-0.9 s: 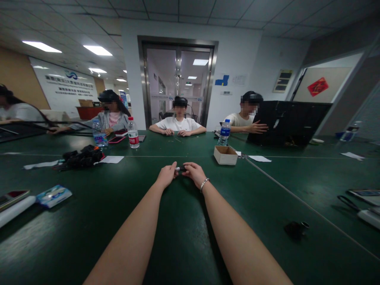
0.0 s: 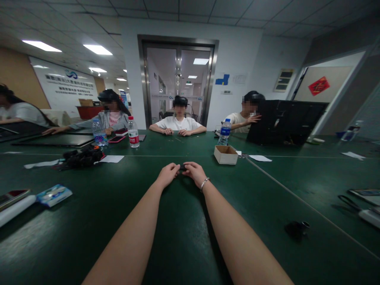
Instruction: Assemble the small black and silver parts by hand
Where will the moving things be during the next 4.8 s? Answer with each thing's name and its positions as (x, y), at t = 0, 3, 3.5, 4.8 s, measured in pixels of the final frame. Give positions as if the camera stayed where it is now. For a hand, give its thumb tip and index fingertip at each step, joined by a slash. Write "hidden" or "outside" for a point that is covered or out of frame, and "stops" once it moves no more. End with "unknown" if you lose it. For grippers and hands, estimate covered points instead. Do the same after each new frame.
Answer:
black cone-shaped plastic housing: (182, 169) (19, 242) stops
black cone-shaped plastic housing: (296, 230) (183, 169) (187, 165) (186, 166)
small silver metal fitting: (179, 169) (48, 218) stops
left hand: (180, 165)/(179, 171) (120, 208)/(120, 196) (188, 177)/(186, 160) (181, 165)/(182, 164)
right hand: (185, 166)/(184, 164) (177, 174)/(179, 168) (182, 168)/(181, 169) (181, 169)/(183, 166)

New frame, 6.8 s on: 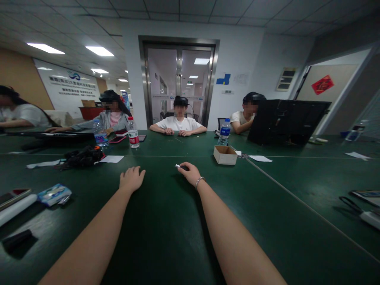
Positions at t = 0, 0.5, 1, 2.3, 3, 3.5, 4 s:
left hand: (145, 170)/(140, 168) (177, 166)/(179, 170) (179, 166)/(178, 168) (179, 165)/(177, 164) stops

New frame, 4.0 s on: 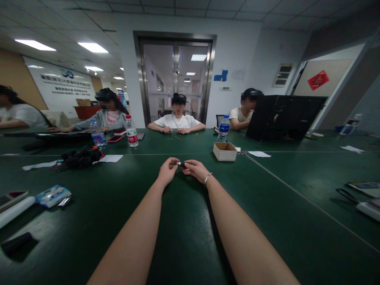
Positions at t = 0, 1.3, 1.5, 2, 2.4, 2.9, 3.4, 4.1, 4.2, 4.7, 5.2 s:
left hand: (179, 164)/(179, 161) (180, 164)/(179, 165) (180, 165)/(178, 164) (179, 161)/(179, 170) (179, 162)/(179, 172) (180, 162)/(179, 171) (180, 162)/(180, 171) (179, 160)/(179, 168) (180, 161)/(179, 169) (179, 161)/(179, 170) (176, 163)/(174, 176)
right hand: (183, 165)/(184, 163) (183, 167)/(184, 164) (183, 167)/(184, 164) (183, 166)/(183, 164) (183, 166)/(182, 164) (184, 166)/(183, 163) (184, 166)/(183, 163) (185, 165)/(184, 162) (185, 165)/(184, 163) (185, 166)/(184, 163) (177, 174)/(175, 171)

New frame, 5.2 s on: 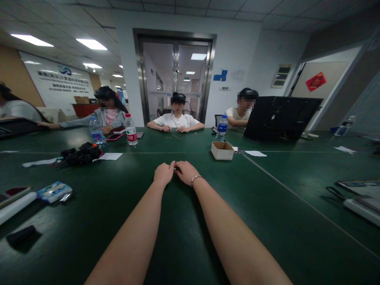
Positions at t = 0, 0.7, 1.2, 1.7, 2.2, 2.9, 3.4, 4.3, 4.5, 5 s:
black cone-shaped plastic housing: (21, 236) hidden hidden (54, 213) (102, 190) (149, 176) (175, 168) (183, 162) stops
black cone-shaped plastic housing: (177, 168) (269, 185) (280, 199) (281, 199) stops
small silver metal fitting: (66, 197) hidden hidden hidden hidden hidden (172, 164) hidden hidden hidden
right hand: (175, 172)/(174, 170) (260, 180)/(264, 183) (279, 183)/(273, 190) (285, 184)/(277, 189) (284, 186)/(278, 189) (282, 174)/(276, 169) (176, 173)/(173, 171) (185, 159)/(184, 159) (184, 159)/(184, 159) (182, 162)/(184, 160)

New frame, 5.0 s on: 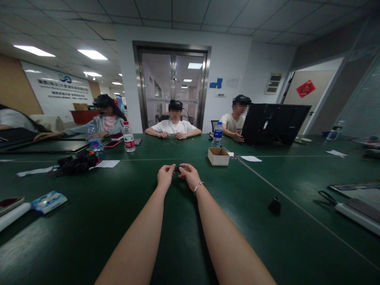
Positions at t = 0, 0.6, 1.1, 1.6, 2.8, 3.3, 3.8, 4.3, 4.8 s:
small silver metal fitting: hidden (172, 173) (173, 173) (175, 169) stops

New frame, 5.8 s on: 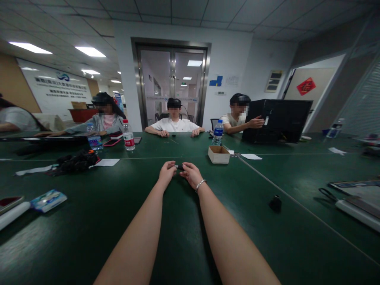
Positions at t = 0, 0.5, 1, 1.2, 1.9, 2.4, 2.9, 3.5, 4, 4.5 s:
left hand: (177, 167)/(176, 163) (176, 166)/(176, 164) (177, 167)/(176, 164) (176, 165)/(177, 167) (178, 167)/(177, 165) (178, 167)/(177, 166) (177, 164)/(177, 173) (176, 163)/(177, 171) (178, 164)/(178, 173) (178, 163)/(178, 174)

